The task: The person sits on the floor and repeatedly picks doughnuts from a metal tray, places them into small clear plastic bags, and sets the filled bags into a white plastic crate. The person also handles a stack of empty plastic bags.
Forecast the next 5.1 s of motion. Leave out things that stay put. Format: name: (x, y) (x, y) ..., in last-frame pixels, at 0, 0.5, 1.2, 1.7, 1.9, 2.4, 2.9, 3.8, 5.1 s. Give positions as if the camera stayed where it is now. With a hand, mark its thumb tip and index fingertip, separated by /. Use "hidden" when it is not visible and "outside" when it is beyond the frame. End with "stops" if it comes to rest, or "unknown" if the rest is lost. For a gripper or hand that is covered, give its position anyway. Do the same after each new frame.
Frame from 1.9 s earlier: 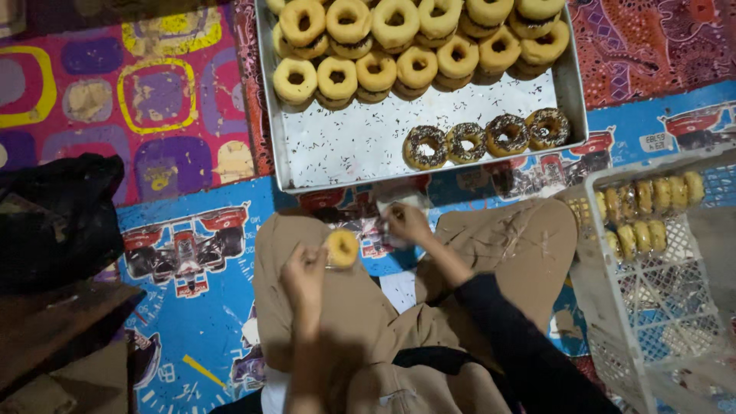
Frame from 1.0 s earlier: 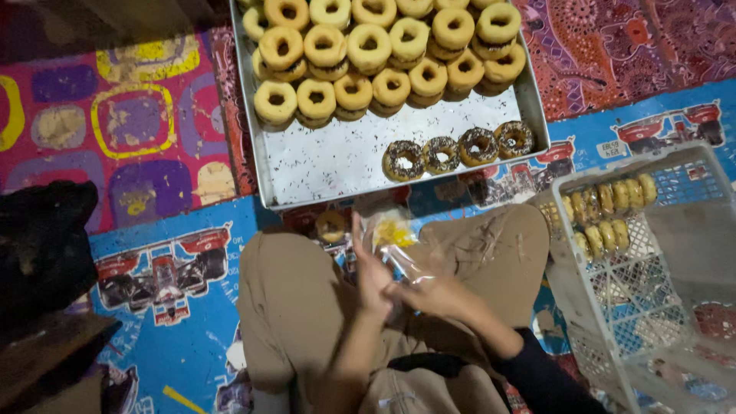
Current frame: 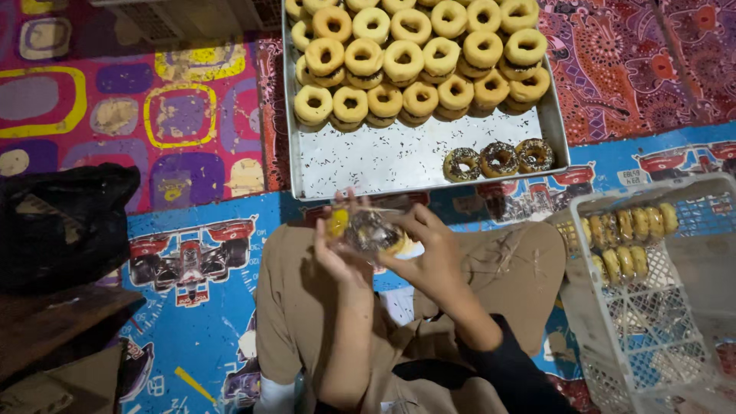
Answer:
chocolate sprinkle doughnut: (381, 235) (366, 239) (425, 257) (361, 246) (349, 269) (356, 233) (361, 227) stops
chocolate sprinkle doughnut: (462, 164) (462, 164) (462, 164) (462, 164) (462, 164) (462, 164) (462, 164) (422, 158) (420, 260)
small clear bag with yellow logo: (352, 225) (372, 242) (443, 254) (365, 243) (351, 267) (357, 232) (361, 227) stops
small clear bag with yellow logo: hidden hidden hidden hidden (402, 239) (399, 247) (409, 239) (333, 222) (413, 254)
left hand: (315, 222)/(328, 206) (351, 233)/(350, 222) (401, 267)/(401, 260) (338, 237)/(334, 241) (329, 267)/(316, 265) (342, 239)/(333, 239) (426, 251)/(426, 242) (300, 223)/(319, 208) (403, 269)/(395, 261)
right hand: (378, 255)/(386, 217) (387, 253)/(382, 242) (432, 239)/(434, 233) (371, 240)/(371, 240) (361, 279)/(360, 289) (392, 226)/(389, 201) (417, 269)/(414, 257) (413, 179)/(441, 152) (428, 262)/(419, 245)

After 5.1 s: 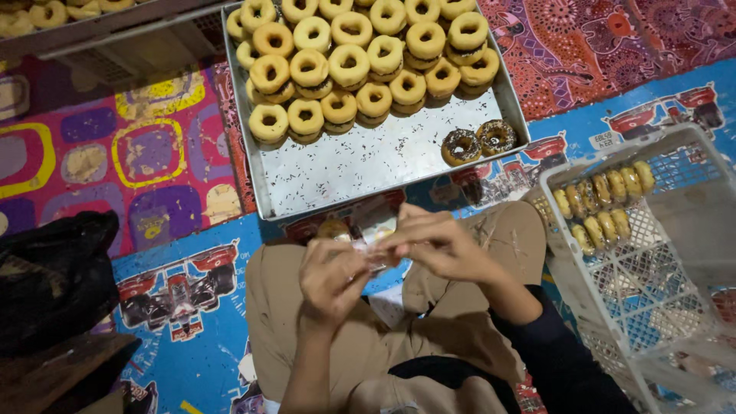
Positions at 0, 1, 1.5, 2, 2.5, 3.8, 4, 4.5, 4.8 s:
doughnut in clear wrapper: hidden hidden hidden (338, 248) (625, 204) (632, 217) stops
chocolate sprinkle doughnut: (333, 232) (333, 232) (333, 232) (342, 240) (635, 199) (646, 217) stops
chocolate sprinkle doughnut: (370, 258) (338, 277) (328, 271) (339, 242) (636, 199) (658, 210) stops
small clear bag with yellow logo: (333, 232) (333, 232) (333, 232) (343, 239) (639, 196) hidden hidden hidden hidden
small clear bag with yellow logo: (368, 253) (338, 275) (329, 271) (339, 242) (636, 199) hidden hidden hidden hidden
small clear bag with yellow logo: hidden hidden (387, 240) (387, 240) (387, 240) (383, 238) (380, 247) (384, 245) (313, 255)
left hand: (373, 268)/(363, 261) (315, 241)/(312, 239) (314, 285)/(285, 276) (331, 235)/(332, 246) (415, 264)/(398, 232) (339, 273)/(319, 256) (349, 244)/(337, 232) (355, 243)/(362, 228) (293, 245)/(298, 239)
right hand: (391, 257)/(378, 242) (370, 270)/(358, 245) (340, 276)/(349, 261) (341, 239)/(347, 242) (593, 222)/(639, 193) (369, 209)/(369, 197) (379, 238)/(378, 234) (391, 288)/(387, 257) (443, 157)/(481, 153)

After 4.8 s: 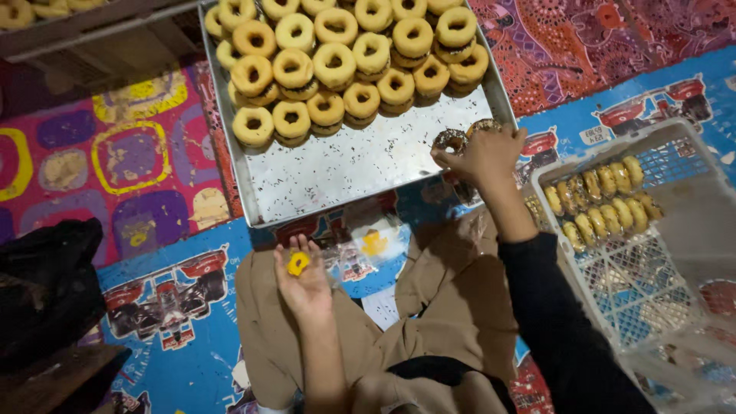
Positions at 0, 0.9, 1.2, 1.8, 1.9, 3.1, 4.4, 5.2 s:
chocolate sprinkle doughnut: (450, 145) (367, 238) (364, 249) (312, 229) (308, 231) (344, 293) hidden (326, 228)
small clear bag with yellow logo: (299, 261) (323, 228) (318, 229) (316, 230) (311, 232) (347, 289) hidden (326, 228)
small clear bag with yellow logo: hidden hidden hidden hidden hidden (368, 257) (363, 239) (315, 251)
left hand: (277, 254)/(283, 247) (284, 229)/(299, 209) (291, 234)/(293, 212) (325, 233)/(317, 192) (319, 233)/(316, 193) (342, 312)/(335, 304) (334, 233)/(323, 238) (294, 240)/(302, 236)
right hand: (431, 157)/(470, 152) (375, 263)/(383, 228) (376, 267)/(380, 233) (352, 258)/(345, 224) (352, 252)/(338, 223) (411, 235)/(404, 219) (350, 224)/(351, 212) (436, 179)/(460, 169)

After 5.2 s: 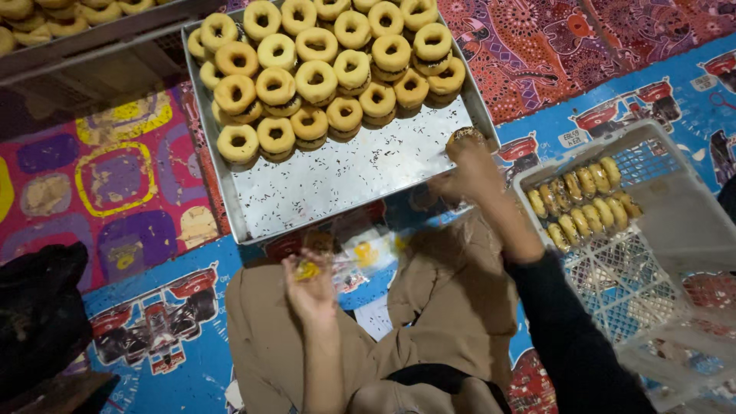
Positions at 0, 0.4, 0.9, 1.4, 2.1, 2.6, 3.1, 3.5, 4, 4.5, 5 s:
chocolate sprinkle doughnut: (466, 143) (417, 143) (320, 256) (330, 265) (360, 290) (334, 331) (297, 322) (310, 251) stops
small clear bag with yellow logo: (308, 268) (301, 256) (311, 256) (329, 266) (360, 291) (333, 331) (297, 322) (310, 251) stops
small clear bag with yellow logo: hidden hidden hidden hidden hidden hidden hidden hidden (369, 258) (393, 281) (364, 252)
left hand: (288, 260)/(295, 255) (265, 257)/(283, 241) (289, 255)/(285, 223) (321, 267)/(329, 256) (349, 303)/(343, 294) (298, 289)/(295, 286) (285, 343)/(280, 343) (313, 262)/(304, 267) (354, 255)/(350, 248) (362, 237)/(370, 236) (360, 245)/(379, 249)
right hand: (424, 191)/(446, 180) (414, 164)/(433, 132) (340, 273)/(335, 232) (366, 294)/(357, 286) (383, 293)/(374, 286) (350, 313)/(341, 283) (345, 320)/(342, 318) (410, 221)/(414, 212) (396, 244)/(394, 237) (405, 236)/(414, 209) (369, 286)/(370, 260)

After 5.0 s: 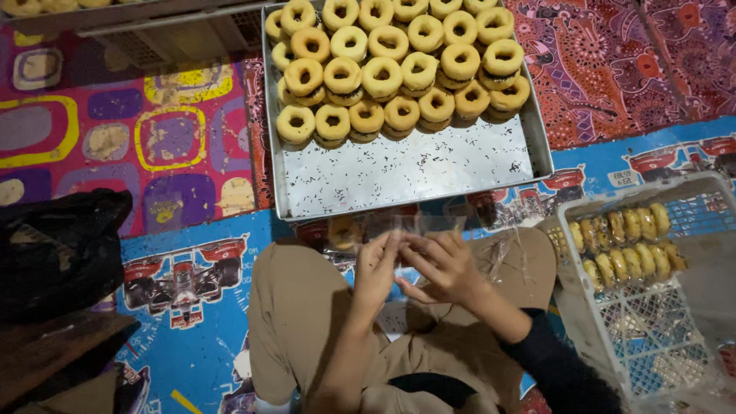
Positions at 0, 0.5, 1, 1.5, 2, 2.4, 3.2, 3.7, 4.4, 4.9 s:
yellow doughnut with chocolate side: (304, 77) (304, 77) (304, 77) (304, 77) (304, 77) (304, 77) (310, 125) (354, 224) (444, 284) (412, 274)
small clear bag with yellow logo: (400, 241) (404, 250) (435, 266) (383, 254) (385, 258) (429, 177) (264, 222) (349, 222) (438, 275) (411, 271)
left hand: (397, 234)/(413, 242) (393, 243)/(407, 259) (268, 270)/(267, 263) (374, 245)/(394, 243) (374, 254)/(387, 250) (416, 250)/(388, 205) (226, 223)/(247, 208) (325, 223)/(318, 196) (427, 275)/(419, 267) (405, 293)/(409, 286)
right hand: (399, 274)/(406, 249) (411, 298)/(404, 268) (417, 237)/(419, 204) (381, 275)/(379, 254) (387, 289)/(393, 261) (390, 227)/(389, 189) (324, 145)/(322, 98) (380, 247)/(386, 190) (452, 266)/(449, 234) (430, 283)/(427, 270)

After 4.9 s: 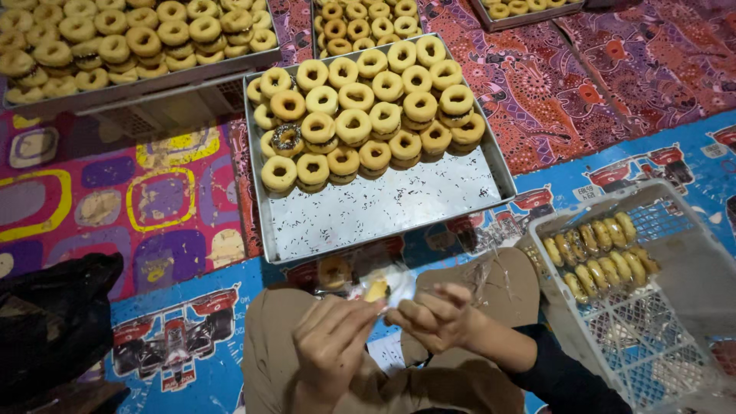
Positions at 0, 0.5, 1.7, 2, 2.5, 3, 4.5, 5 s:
chocolate sprinkle doughnut: hidden hidden hidden (352, 287) (486, 379) (606, 311) (595, 323) (595, 323)
chocolate sprinkle doughnut: (333, 271) (333, 271) (348, 283) (350, 285) (483, 365) (609, 306) (590, 316) (590, 316)
yellow doughnut with chocolate side: (374, 292) (329, 324) (343, 294) (354, 278) (493, 347) (624, 299) (585, 309) (585, 309)
small clear bag with yellow logo: hidden hidden hidden (350, 288) (482, 380) (597, 314) hidden hidden
small clear bag with yellow logo: (333, 271) hidden hidden (350, 285) (480, 367) (602, 308) hidden hidden
small clear bag with yellow logo: (377, 292) (330, 325) (344, 295) (352, 279) (488, 349) (616, 301) hidden hidden
metal tray of doughnuts: (375, 147) (375, 147) (375, 147) (375, 147) (375, 147) (375, 147) (338, 193) (344, 181)
left hand: (372, 312)/(372, 304) (308, 295)/(307, 292) (338, 276)/(334, 269) (342, 271)/(343, 270) (488, 385)/(479, 316) (419, 303)/(397, 262) (337, 336)/(333, 336) (243, 263)/(250, 255)
right hand: (400, 303)/(395, 291) (348, 293)/(348, 285) (347, 283)/(355, 286) (347, 280)/(368, 261) (467, 384)/(486, 335) (599, 320)/(627, 290) (449, 219)/(452, 188) (481, 271)/(476, 266)

